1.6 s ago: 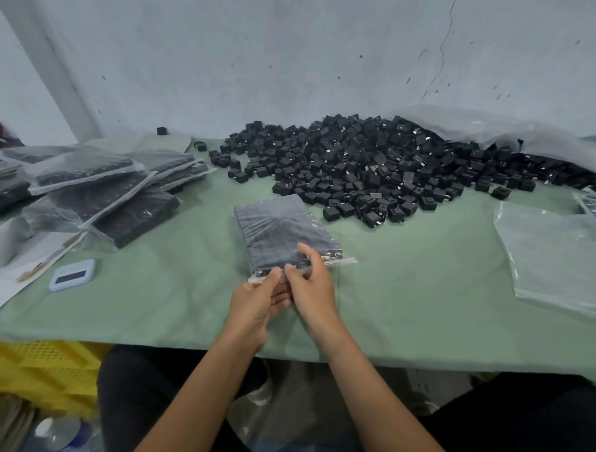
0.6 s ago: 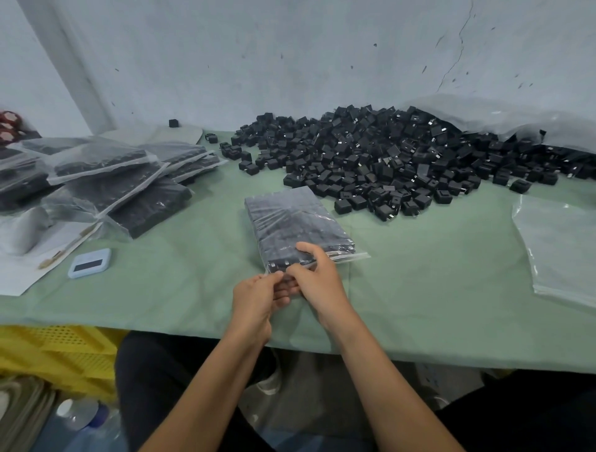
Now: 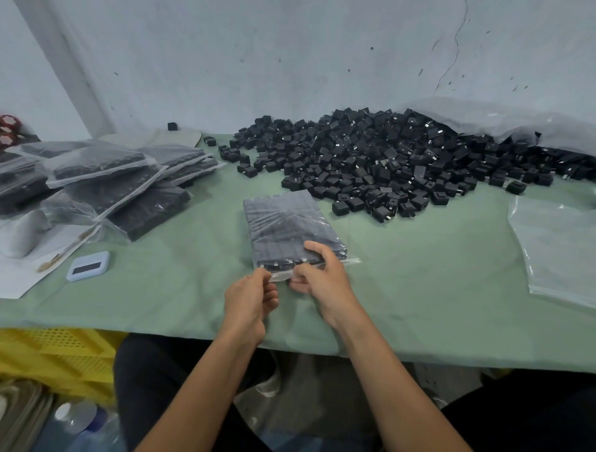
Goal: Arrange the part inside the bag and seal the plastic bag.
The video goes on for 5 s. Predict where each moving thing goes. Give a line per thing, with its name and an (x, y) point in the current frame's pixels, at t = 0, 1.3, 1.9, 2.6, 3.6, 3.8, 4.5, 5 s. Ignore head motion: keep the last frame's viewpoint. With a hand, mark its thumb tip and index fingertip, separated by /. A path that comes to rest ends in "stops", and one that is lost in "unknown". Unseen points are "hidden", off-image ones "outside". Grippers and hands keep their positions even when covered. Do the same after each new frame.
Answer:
clear zip bag filled with black chargers: (292, 231) (281, 227) stops
left hand: (270, 276)/(270, 277) (268, 263)/(269, 264) (270, 265)/(274, 269) (278, 268)/(282, 271) (283, 271)/(290, 275) (285, 271)/(289, 275) (284, 269)/(285, 275) (292, 266)/(291, 271)
right hand: (294, 271)/(300, 245) (298, 258)/(305, 238) (299, 264)/(304, 241) (301, 262)/(302, 241) (300, 266)/(300, 244) (300, 266)/(300, 244) (297, 265)/(299, 244) (305, 265)/(306, 241)

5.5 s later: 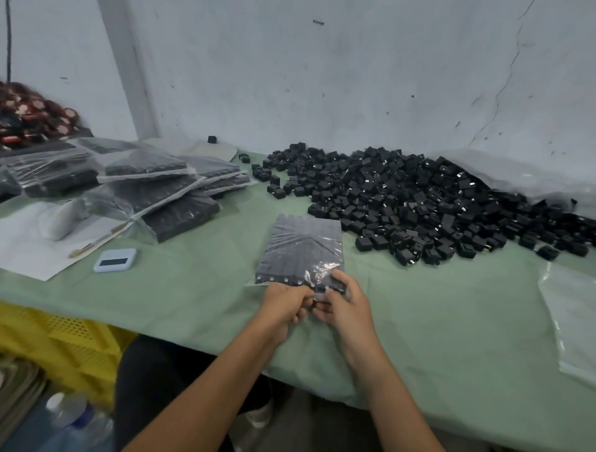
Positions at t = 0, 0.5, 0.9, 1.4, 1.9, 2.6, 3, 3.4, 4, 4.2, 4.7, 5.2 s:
left hand: (313, 293)/(311, 297) (335, 286)/(337, 291) (333, 292)/(335, 299) (344, 285)/(349, 293) (339, 284)/(342, 295) (336, 289)/(342, 297) (335, 289)/(338, 297) (333, 288)/(335, 297) (355, 293)/(356, 296) (349, 292)/(355, 299) (341, 290)/(345, 295) (334, 290)/(336, 291)
right hand: (327, 293)/(327, 272) (345, 279)/(344, 261) (356, 284)/(354, 265) (358, 282)/(355, 263) (355, 287)/(357, 264) (340, 290)/(349, 262) (349, 291)/(357, 264) (356, 294)/(358, 271) (357, 297)/(358, 272) (356, 297)/(359, 274) (359, 293)/(360, 272) (361, 292)/(363, 272)

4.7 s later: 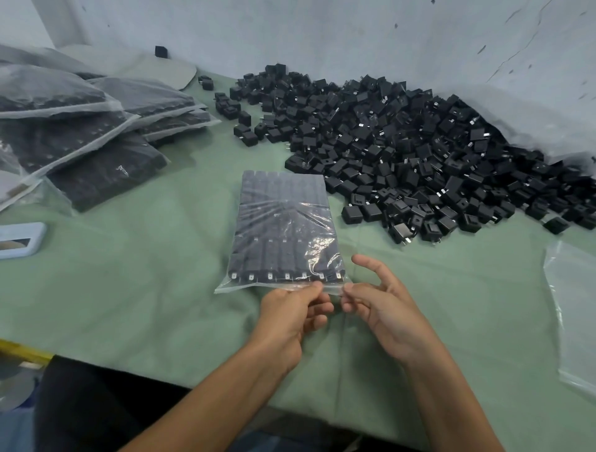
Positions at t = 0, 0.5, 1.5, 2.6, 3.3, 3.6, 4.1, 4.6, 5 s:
left hand: (321, 285)/(326, 291) (312, 283)/(315, 286) (274, 288)/(276, 285) (263, 292)/(268, 291) (251, 292)/(258, 294) (244, 292)/(252, 294) (233, 293)/(240, 308) (251, 239)/(252, 239) (294, 219)/(277, 192)
right hand: (343, 288)/(347, 259) (346, 287)/(351, 258) (319, 286)/(335, 253) (301, 287)/(331, 244) (349, 284)/(362, 245) (356, 287)/(354, 257) (369, 290)/(361, 266) (328, 251)/(333, 226) (329, 237)/(326, 234)

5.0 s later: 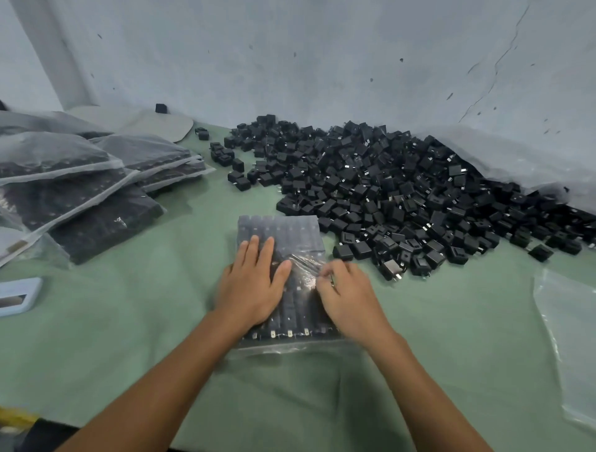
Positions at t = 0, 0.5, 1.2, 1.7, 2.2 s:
clear zip bag filled with black chargers: (285, 280) (286, 286) (282, 281) (204, 184) (85, 134)
left hand: (286, 261)/(269, 236) (263, 226)/(260, 222) (263, 282)/(263, 277) (191, 189)/(176, 166) (94, 130)/(85, 132)
right hand: (320, 278)/(318, 275) (293, 229)/(295, 218) (323, 288)/(333, 265) (343, 285)/(327, 284) (333, 290)/(322, 285)

